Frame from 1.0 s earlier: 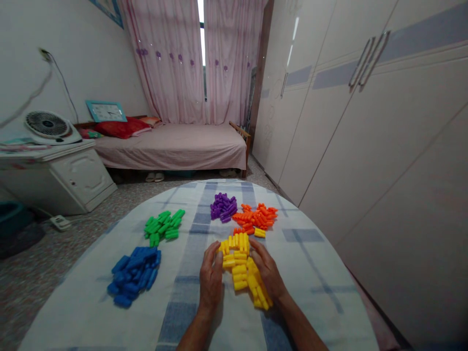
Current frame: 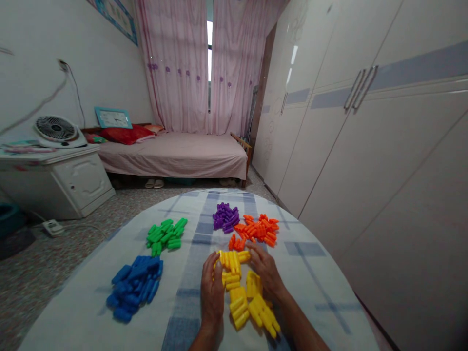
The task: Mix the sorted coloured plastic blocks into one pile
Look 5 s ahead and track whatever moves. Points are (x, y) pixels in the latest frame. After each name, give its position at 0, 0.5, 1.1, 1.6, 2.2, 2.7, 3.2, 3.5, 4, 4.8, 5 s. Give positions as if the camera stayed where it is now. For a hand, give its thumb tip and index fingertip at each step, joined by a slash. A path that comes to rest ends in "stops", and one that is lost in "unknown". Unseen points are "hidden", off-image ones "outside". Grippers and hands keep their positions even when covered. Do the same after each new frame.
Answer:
yellow plastic blocks: (244, 291) (242, 290) (242, 290) (242, 290) (242, 290) (246, 301) (244, 299) (236, 293) (242, 296) stops
orange plastic blocks: (257, 231) (256, 232) (236, 242) (240, 250) (239, 259) (235, 276) (235, 276) (235, 273) (234, 267) stops
left hand: (217, 262)/(218, 254) (214, 262)/(216, 255) (211, 261)/(214, 253) (208, 262)/(211, 254) (210, 261)/(214, 253) (208, 262)/(213, 254) (208, 262)/(215, 254) (207, 262)/(214, 254) (208, 262)/(214, 254) (162, 248)/(168, 239) (129, 258)/(132, 251)
right hand: (251, 250)/(245, 245) (266, 213)/(264, 212) (244, 246)/(242, 236) (246, 214)/(248, 210) (237, 245)/(234, 241) (251, 309)/(256, 270) (250, 316)/(262, 282) (244, 285)/(245, 263) (270, 254)/(270, 246) (259, 254)/(254, 248) (259, 254)/(253, 249)

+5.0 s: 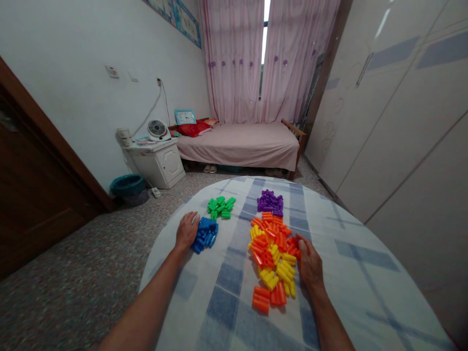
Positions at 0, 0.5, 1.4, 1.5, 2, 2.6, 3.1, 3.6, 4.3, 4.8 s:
blue plastic blocks: (205, 234) (221, 243) (242, 241) (246, 242) (246, 242) (246, 242) (246, 242) (246, 242) (246, 242) (241, 249)
green plastic blocks: (221, 207) (221, 207) (221, 207) (221, 207) (222, 207) (240, 221) (245, 222) (249, 235) stops
left hand: (199, 216)/(200, 213) (217, 226)/(221, 225) (275, 230)/(283, 226) (260, 220)/(266, 215) (218, 196)/(219, 198) (241, 209)/(244, 208) (275, 229)/(280, 226) (251, 208)/(249, 202) (254, 220)/(254, 219) (269, 258)/(275, 249)

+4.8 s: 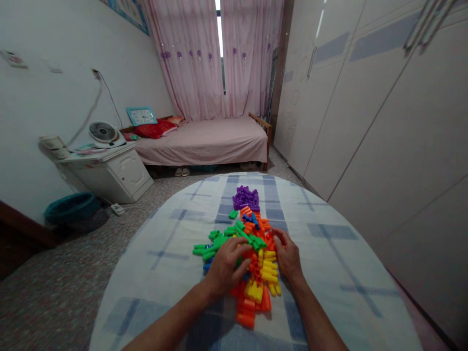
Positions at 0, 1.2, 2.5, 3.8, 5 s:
blue plastic blocks: (212, 266) (222, 264) (218, 266) stops
purple plastic blocks: (246, 198) (246, 198) (244, 201) (239, 212) (234, 216)
left hand: (248, 261)/(254, 250) (209, 239)/(210, 231) (201, 233)/(206, 229) stops
right hand: (275, 236)/(270, 231) (274, 236)/(270, 231) (232, 189)/(237, 183) (229, 236)/(224, 228) (237, 221)/(237, 221)

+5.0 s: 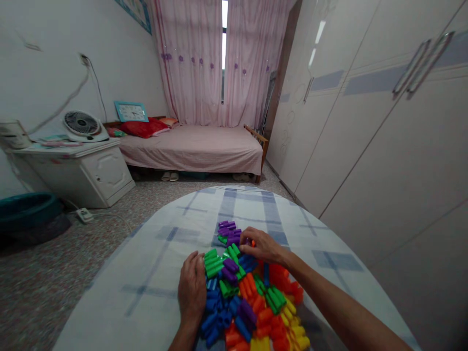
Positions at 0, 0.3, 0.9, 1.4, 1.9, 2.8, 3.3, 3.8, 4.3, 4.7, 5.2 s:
blue plastic blocks: (222, 312) (222, 312) (222, 312) (222, 312) (222, 312) (222, 312) (222, 312) (217, 325) (217, 336) (219, 334) (219, 338)
purple plastic blocks: (235, 240) (232, 245) (229, 250) (229, 242) (235, 233) (243, 291) stops
left hand: (200, 260)/(204, 255) (200, 260)/(204, 255) (200, 260)/(204, 254) (200, 259)/(204, 254) (200, 260)/(205, 254) (201, 260)/(206, 255) (204, 263)/(208, 260) (202, 330)/(202, 302) outside/(212, 331) outside/(212, 327) outside/(215, 316)
right hand: (242, 249)/(241, 248) (230, 266)/(225, 261) (221, 243)/(217, 230) (227, 238)/(222, 236) (233, 228)/(227, 223) (278, 272)/(271, 257) (307, 280)/(299, 268) (306, 283)/(296, 270) (307, 285)/(297, 273) (305, 285)/(296, 271) (311, 305)/(298, 288)

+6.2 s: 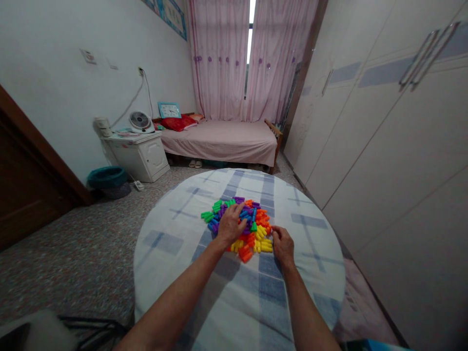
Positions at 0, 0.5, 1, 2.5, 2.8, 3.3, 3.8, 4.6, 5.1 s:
green plastic blocks: (216, 209) (216, 209) (216, 209) (221, 209) (220, 209) (217, 209) (224, 206) (224, 205) (230, 202)
left hand: (244, 219)/(245, 204) (212, 239)/(216, 221) (219, 232)/(221, 222) (213, 216)/(215, 206) (213, 225)/(214, 211) (207, 219)/(209, 214) (236, 210)/(238, 204) (226, 204)/(223, 202) (236, 206)/(230, 203)

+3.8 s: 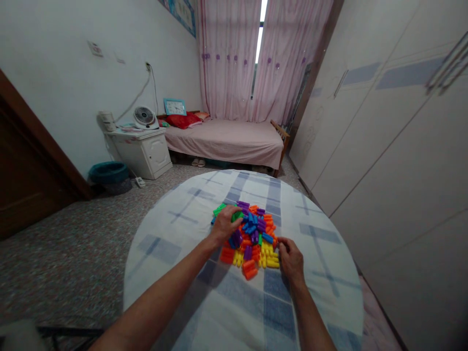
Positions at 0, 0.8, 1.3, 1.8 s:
left hand: (240, 217)/(242, 212) (228, 209)/(226, 206) (239, 212)/(233, 208) (234, 210)/(232, 209)

